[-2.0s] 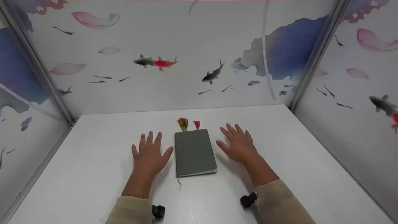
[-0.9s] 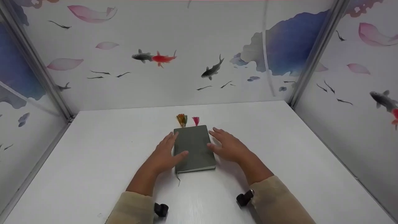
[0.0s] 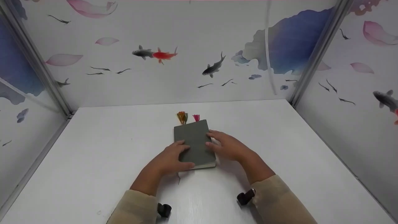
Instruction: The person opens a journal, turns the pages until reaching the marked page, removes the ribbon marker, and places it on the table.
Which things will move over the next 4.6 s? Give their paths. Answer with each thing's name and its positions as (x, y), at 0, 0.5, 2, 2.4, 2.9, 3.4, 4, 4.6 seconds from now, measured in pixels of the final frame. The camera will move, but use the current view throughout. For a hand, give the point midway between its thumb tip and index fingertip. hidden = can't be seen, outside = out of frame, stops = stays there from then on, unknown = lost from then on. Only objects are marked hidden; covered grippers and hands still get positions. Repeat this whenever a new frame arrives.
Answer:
gray-green hardcover journal: (194, 145) (193, 142) (180, 147) (177, 146) stops
left hand: (195, 155) (202, 151) (172, 136) (165, 144) (169, 151) (173, 155) (174, 156) (176, 160)
right hand: (209, 139) (206, 133) (207, 152) (206, 152) (205, 153) (204, 158) (206, 162) (206, 161)

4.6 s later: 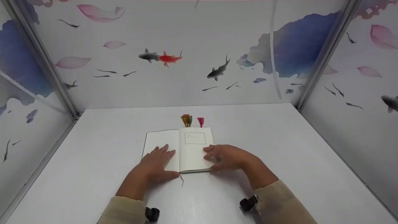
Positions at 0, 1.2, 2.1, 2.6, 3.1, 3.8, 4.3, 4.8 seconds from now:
right hand: (210, 164) (212, 166) (212, 162) (210, 152) (205, 149) (206, 141) (207, 161) (209, 165)

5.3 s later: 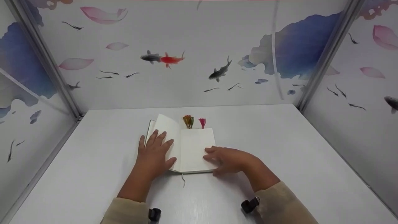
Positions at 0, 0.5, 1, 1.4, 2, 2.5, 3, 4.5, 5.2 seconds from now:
left hand: (178, 149) (179, 156) (180, 158) (180, 158) (185, 157) (190, 158) (183, 142) (167, 153) (173, 157)
right hand: (211, 166) (211, 165) (210, 164) (211, 161) (208, 152) (204, 150) (204, 146) (206, 151) (206, 153)

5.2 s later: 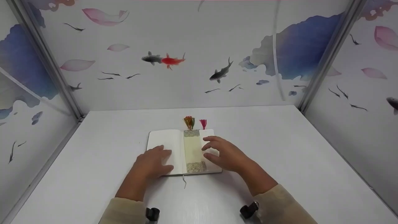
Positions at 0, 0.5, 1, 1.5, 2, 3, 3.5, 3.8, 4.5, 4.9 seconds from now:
cream bookmark with gold tassel: (194, 151) (194, 151) (193, 151) (206, 150) (209, 150) (223, 145) (238, 143) (242, 147) stops
right hand: (207, 154) (198, 150) (186, 152) (198, 150) (207, 146) (233, 139) (248, 138) (252, 140) (228, 137) (214, 142)

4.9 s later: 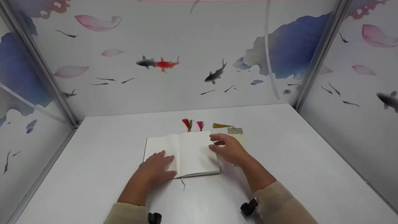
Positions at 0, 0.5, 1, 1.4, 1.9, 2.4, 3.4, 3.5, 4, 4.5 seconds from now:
right hand: (212, 143) (210, 165) (212, 169) (213, 164) (207, 152) (201, 148) (205, 166) (206, 167) (208, 169) (209, 170)

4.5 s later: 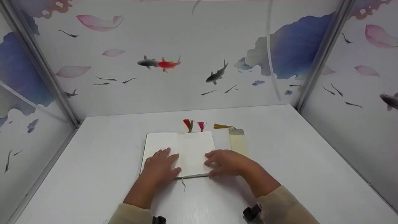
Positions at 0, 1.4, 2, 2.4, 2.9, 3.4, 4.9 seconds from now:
left hand: (182, 161) (188, 164) (187, 159) (181, 148) (183, 151) (183, 157) (183, 163)
right hand: (210, 170) (206, 153) (206, 148) (205, 154) (205, 160) (205, 162) (189, 155)

